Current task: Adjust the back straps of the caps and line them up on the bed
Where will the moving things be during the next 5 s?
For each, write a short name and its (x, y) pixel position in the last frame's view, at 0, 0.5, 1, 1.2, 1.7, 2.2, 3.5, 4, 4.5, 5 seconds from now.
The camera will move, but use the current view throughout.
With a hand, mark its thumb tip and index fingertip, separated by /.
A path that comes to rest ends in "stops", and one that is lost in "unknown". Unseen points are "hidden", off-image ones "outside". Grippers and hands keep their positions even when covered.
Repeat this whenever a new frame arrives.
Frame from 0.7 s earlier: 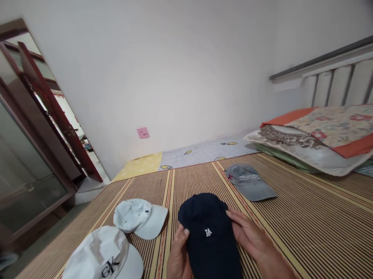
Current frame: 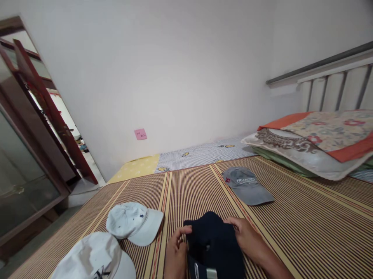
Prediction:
navy blue baseball cap: (214, 246) (221, 242) (208, 248) (207, 252) (209, 247) (210, 250) (213, 265) (212, 268) (212, 269) (213, 275)
left hand: (188, 243)/(191, 232) outside/(213, 252) (188, 238)/(189, 242) (195, 248)/(192, 244) (190, 237)/(190, 240) (194, 236)/(195, 232) (195, 240)/(193, 246) (194, 239)/(194, 246) (195, 244)/(194, 248) (197, 246)/(198, 256)
right hand: (221, 228)/(221, 233) (229, 219)/(232, 223) (230, 248)/(217, 230) (215, 235)/(213, 222) (219, 231)/(216, 230) (223, 250)/(217, 243) (215, 235)/(219, 248) (205, 241)/(210, 255) (207, 249)/(211, 262) (212, 261)/(214, 273)

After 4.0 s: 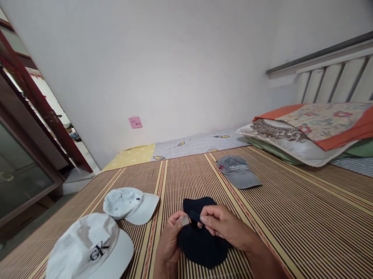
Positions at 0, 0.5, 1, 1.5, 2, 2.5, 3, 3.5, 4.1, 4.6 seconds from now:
left hand: (187, 216)/(187, 223) (188, 220)/(187, 224) (190, 221)/(190, 230) (190, 220)/(189, 230) (191, 221)/(187, 229) (195, 222)/(188, 230) (193, 218)/(187, 225) (191, 217)/(186, 226) (187, 212)/(184, 217) (188, 216)/(187, 219)
right hand: (197, 217)/(201, 229) (199, 224)/(202, 235) (203, 233)/(205, 242) (201, 229)/(199, 228) (208, 226)/(210, 233) (204, 224)/(210, 233) (203, 219)/(208, 228) (202, 221)/(207, 229) (203, 218)/(208, 225) (202, 216)/(206, 222)

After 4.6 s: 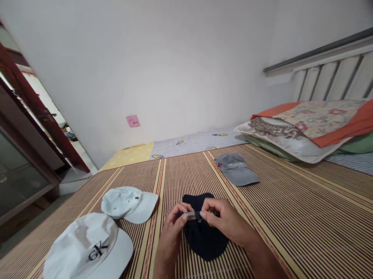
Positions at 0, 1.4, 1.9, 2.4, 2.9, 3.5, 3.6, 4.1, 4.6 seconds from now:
left hand: (187, 213)/(186, 217) (184, 207)/(183, 213) (186, 210)/(182, 218) (186, 211)/(184, 218) (190, 212)/(189, 223) (195, 220)/(191, 222) (195, 219)/(191, 219) (191, 210)/(192, 224) (194, 216)/(189, 228)
right hand: (201, 213)/(205, 219) (209, 229)/(205, 228) (208, 210)/(204, 208) (199, 223)/(188, 217) (200, 223)/(192, 214) (204, 218)/(196, 211) (206, 219)/(196, 212) (206, 220)/(198, 214) (206, 220)/(199, 214)

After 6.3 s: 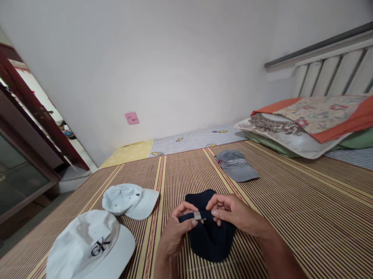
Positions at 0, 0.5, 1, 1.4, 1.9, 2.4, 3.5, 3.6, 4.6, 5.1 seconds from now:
navy blue baseball cap: (210, 230) (209, 231) (211, 230) (210, 231) (211, 231) (211, 230) (209, 234) (209, 238) (219, 235) (225, 221)
left hand: (199, 220)/(195, 212) (197, 216)/(196, 216) (204, 220)/(197, 208) (203, 219)/(203, 213) (207, 216)/(204, 212) (203, 218)/(200, 221) (189, 221)/(184, 231) (186, 222)/(182, 232) (173, 212)/(173, 207) (195, 223)/(195, 209)
right hand: (212, 213)/(209, 212) (206, 218)/(206, 219) (209, 212)/(210, 214) (208, 213)/(209, 215) (208, 211)/(210, 213) (210, 206)/(206, 207) (218, 216)/(214, 211) (222, 210)/(218, 209) (245, 198)/(238, 188) (238, 187)/(226, 176)

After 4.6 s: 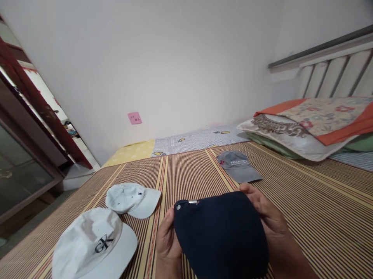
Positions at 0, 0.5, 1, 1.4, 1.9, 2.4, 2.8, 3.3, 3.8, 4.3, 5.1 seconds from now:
navy blue baseball cap: (221, 235) (227, 221) (218, 225) (230, 234) (219, 234) (214, 239) (215, 245) (215, 245) (216, 246) (217, 244) (215, 242)
left hand: (175, 211)/(175, 206) (197, 222)/(197, 209) (195, 221)/(191, 204) (196, 218)/(199, 211) (192, 210)/(199, 215) (201, 215)/(202, 220) (209, 225)/(209, 227) (211, 218)/(205, 225) (209, 217)/(201, 225) (197, 213)/(205, 220) (204, 213)/(200, 220)
right hand: (248, 199)/(241, 188) (240, 188)/(228, 177) (233, 186)/(226, 178) (242, 198)/(248, 192) (231, 197)/(235, 202) (229, 204)/(226, 210) (208, 222)/(199, 220) (214, 225)/(203, 217) (207, 221)/(202, 219) (209, 218)/(204, 216) (213, 218)/(205, 213)

